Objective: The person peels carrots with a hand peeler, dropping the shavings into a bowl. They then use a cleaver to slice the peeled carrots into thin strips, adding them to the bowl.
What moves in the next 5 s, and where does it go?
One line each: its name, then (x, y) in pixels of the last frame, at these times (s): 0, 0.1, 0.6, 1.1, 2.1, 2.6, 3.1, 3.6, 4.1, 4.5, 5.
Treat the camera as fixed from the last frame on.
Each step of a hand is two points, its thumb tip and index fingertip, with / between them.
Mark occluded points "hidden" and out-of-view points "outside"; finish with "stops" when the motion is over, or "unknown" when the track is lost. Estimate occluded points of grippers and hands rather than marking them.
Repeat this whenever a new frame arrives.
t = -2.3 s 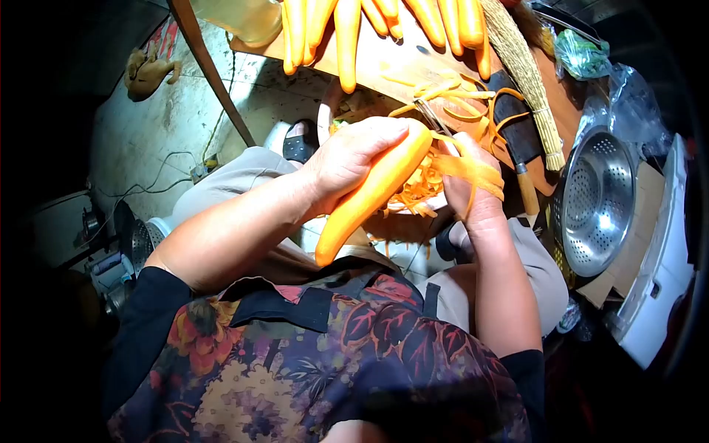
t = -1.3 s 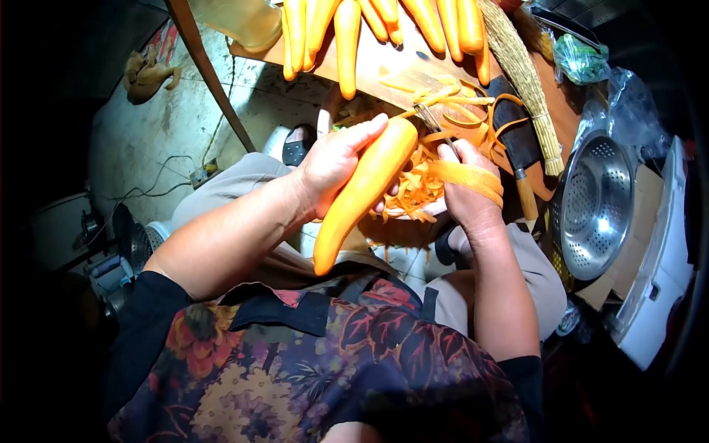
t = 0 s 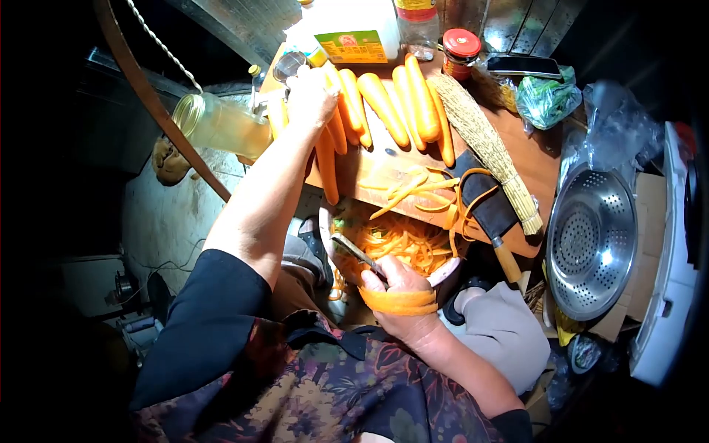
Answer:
metal hand peeler: (354, 253) (357, 251) (354, 260) (352, 267) (353, 269) (364, 276) (369, 274) (373, 231) (327, 260) (326, 275) (403, 217)
tapered orange carrot: (333, 120) (335, 120) (343, 135) (333, 129) stops
thick orange carrot: (383, 107) (383, 107) (383, 107) (383, 107) (383, 107) (383, 93) (363, 132) (311, 200) (330, 204) (344, 214) (347, 279)
left hand: (340, 91)/(309, 68) (337, 90)/(311, 71) (337, 112)/(321, 89) (408, 436)/(411, 417) (437, 179)/(440, 159) (396, 109)/(373, 98) (346, 158)/(359, 122) (274, 180)/(312, 193) (293, 176)/(324, 182) (310, 186)/(343, 194) (324, 240)/(358, 252)

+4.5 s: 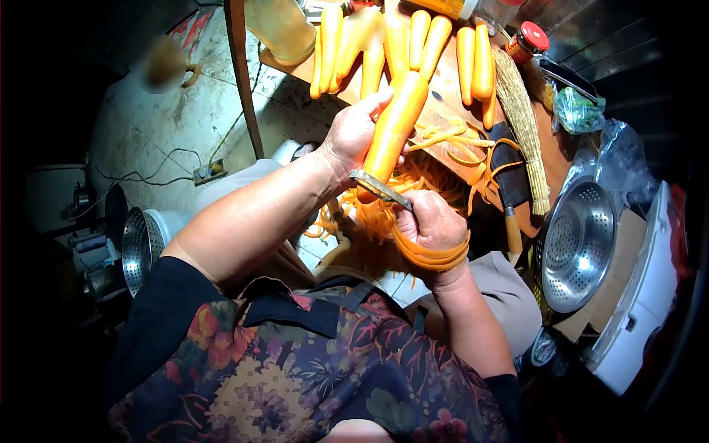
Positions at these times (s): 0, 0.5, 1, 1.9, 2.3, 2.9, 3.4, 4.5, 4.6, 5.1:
metal hand peeler: (379, 188) (459, 154) (406, 173) (455, 151) (371, 201) (419, 158) (450, 149) (379, 193) (371, 201) (426, 156)
thick orange carrot: (393, 134) (391, 204) (390, 168) (395, 207) (371, 148) (374, 167) (390, 214) (372, 157) (373, 150) (376, 173)
left hand: (384, 89)/(412, 110) (394, 146)/(422, 171) (387, 117)/(407, 143) (413, 149)/(423, 180) (365, 94)/(391, 115) (374, 104)/(404, 127) (415, 158)/(422, 177) (368, 95)/(395, 117) (367, 93)/(392, 114) (377, 109)/(405, 133)
right hand: (399, 207)/(406, 200) (464, 178)/(465, 187) (419, 200)/(426, 198) (455, 175)/(458, 182) (391, 218)/(399, 215) (424, 190)/(428, 194) (450, 179)/(455, 182) (397, 213)/(403, 209) (388, 221)/(395, 217) (429, 186)/(436, 198)

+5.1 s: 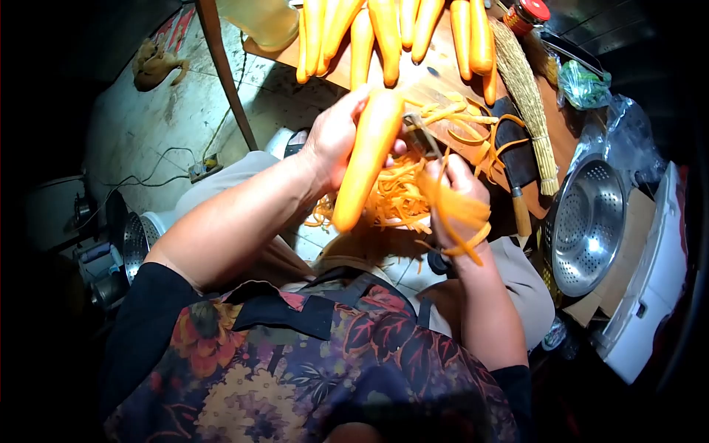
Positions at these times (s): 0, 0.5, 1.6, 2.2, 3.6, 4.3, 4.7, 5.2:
metal hand peeler: (423, 136) (438, 129) (384, 160) (434, 131) (439, 133) (436, 130) (377, 170) (443, 131)
thick orange carrot: (369, 158) (382, 192) (358, 145) (373, 174) (380, 200) (381, 192) (361, 141) (379, 194)
left hand: (366, 88)/(399, 112) (403, 120)/(416, 149) (352, 80)/(381, 101) (390, 108)/(411, 134) (406, 129)/(419, 151) (406, 119)/(419, 147) (351, 75)/(381, 97) (397, 122)/(421, 156)
right hand: (429, 169)/(437, 182) (441, 161)/(442, 169) (400, 188)/(407, 189) (435, 171)/(440, 169) (444, 168)/(443, 169) (437, 170)/(439, 173) (395, 196)/(403, 195) (449, 156)/(452, 170)

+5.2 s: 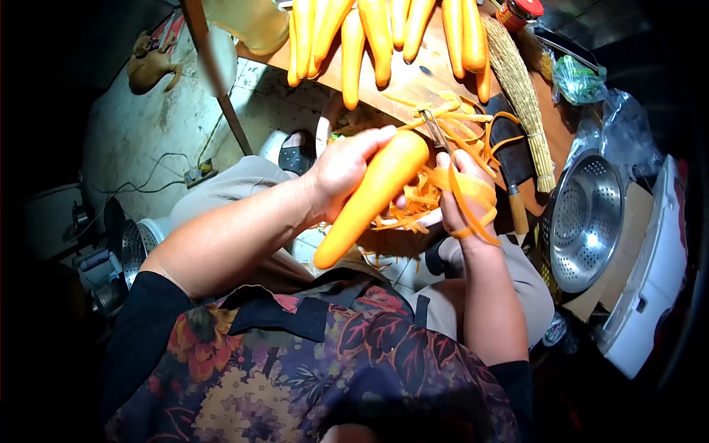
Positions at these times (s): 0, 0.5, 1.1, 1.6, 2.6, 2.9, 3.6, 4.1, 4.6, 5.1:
metal hand peeler: (435, 132) (355, 199) (352, 195) (437, 126) (433, 135) (418, 153) (385, 180) (401, 183) (401, 191) (403, 163)
thick orange carrot: (372, 197) (358, 143) (355, 148) (369, 193) (366, 212) (360, 182) (397, 10) (411, 16) (399, 14) (399, 14)
long orange carrot: (472, 34) (472, 34) (472, 34) (472, 34) (472, 34) (472, 34) (472, 34) (472, 34) (489, 45) (311, 93)
left hand: (389, 124)/(414, 158) (348, 76)/(374, 99) (343, 80)/(371, 102) (387, 116)/(416, 151) (398, 137)/(416, 174) (383, 121)/(399, 139) outside outside (489, 42)/(506, 29) (296, 27)/(330, 40)
right hand: (443, 157)/(446, 171) (384, 208)/(390, 206) (378, 211)/(386, 205) (444, 153)/(447, 165) (438, 159)/(439, 164) (424, 172)/(434, 178) (398, 204)/(410, 200) (415, 208)/(425, 204) (415, 217)/(425, 210) (417, 193)/(430, 193)

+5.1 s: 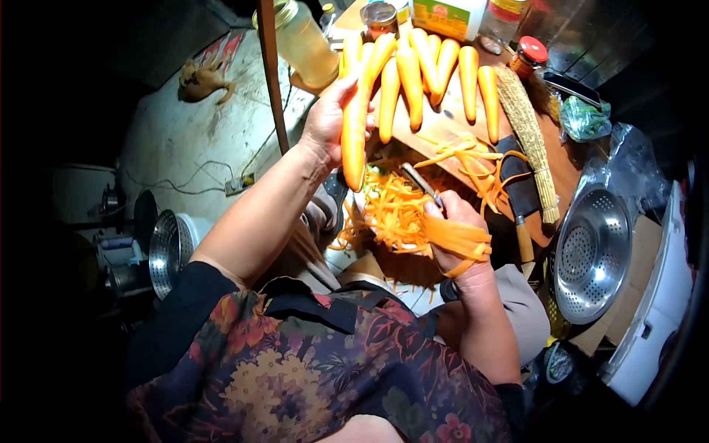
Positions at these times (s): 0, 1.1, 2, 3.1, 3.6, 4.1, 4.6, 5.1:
metal hand peeler: (421, 183) (443, 159) (378, 212) (409, 182) (435, 168) (446, 168) (392, 199) (421, 174)
long orange carrot: (356, 124) (399, 200) (387, 161) (394, 189) (389, 207) (390, 203) (390, 173) (385, 188)
left hand: (350, 72)/(373, 85) (408, 145)/(426, 167) (383, 111)/(403, 128) (399, 133)/(416, 155) (411, 155)/(424, 171) (404, 151)/(418, 172) (390, 125)/(408, 145) (391, 131)/(409, 152)
right hand: (430, 206)/(441, 208) (446, 181)/(451, 189) (393, 228)/(402, 223) (420, 207)/(428, 208) (444, 191)/(448, 200) (454, 197)/(453, 199) (409, 217)/(413, 216) (431, 202)/(433, 207)

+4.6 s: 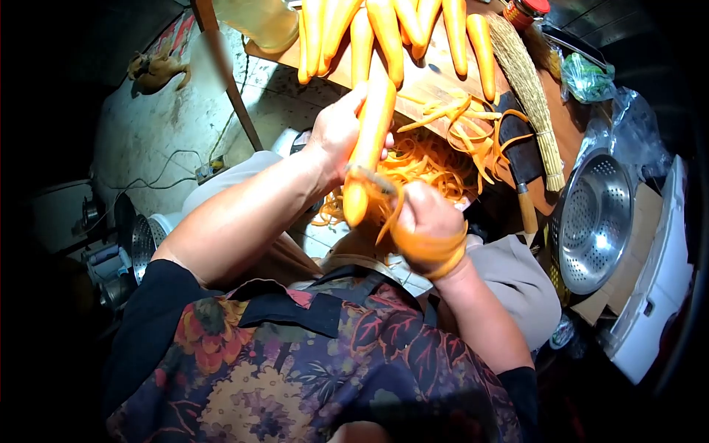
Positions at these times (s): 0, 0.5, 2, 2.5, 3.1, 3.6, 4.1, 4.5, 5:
metal hand peeler: (376, 181) (410, 144) (413, 145) (378, 175) (368, 186) (447, 131) (360, 200) (452, 128) (412, 148)
long orange carrot: (370, 144) (365, 162) (361, 158) (367, 155) (360, 146) (381, 191) (367, 140) (379, 186) (375, 176)
left hand: (365, 86)/(390, 108) (366, 94)/(391, 118) (370, 93)/(389, 111) (365, 90)/(388, 110) (354, 84)/(380, 106) (402, 121)/(425, 146) (363, 80)/(387, 100) (397, 111)/(419, 137) (385, 100)/(406, 123)
right hand: (398, 201)/(404, 200) (424, 180)/(427, 185) (421, 176)/(429, 183) (398, 201)/(406, 199) (390, 204)/(398, 200) (455, 160)/(456, 165) (387, 212)/(394, 206) (456, 155)/(457, 165) (420, 183)/(426, 186)

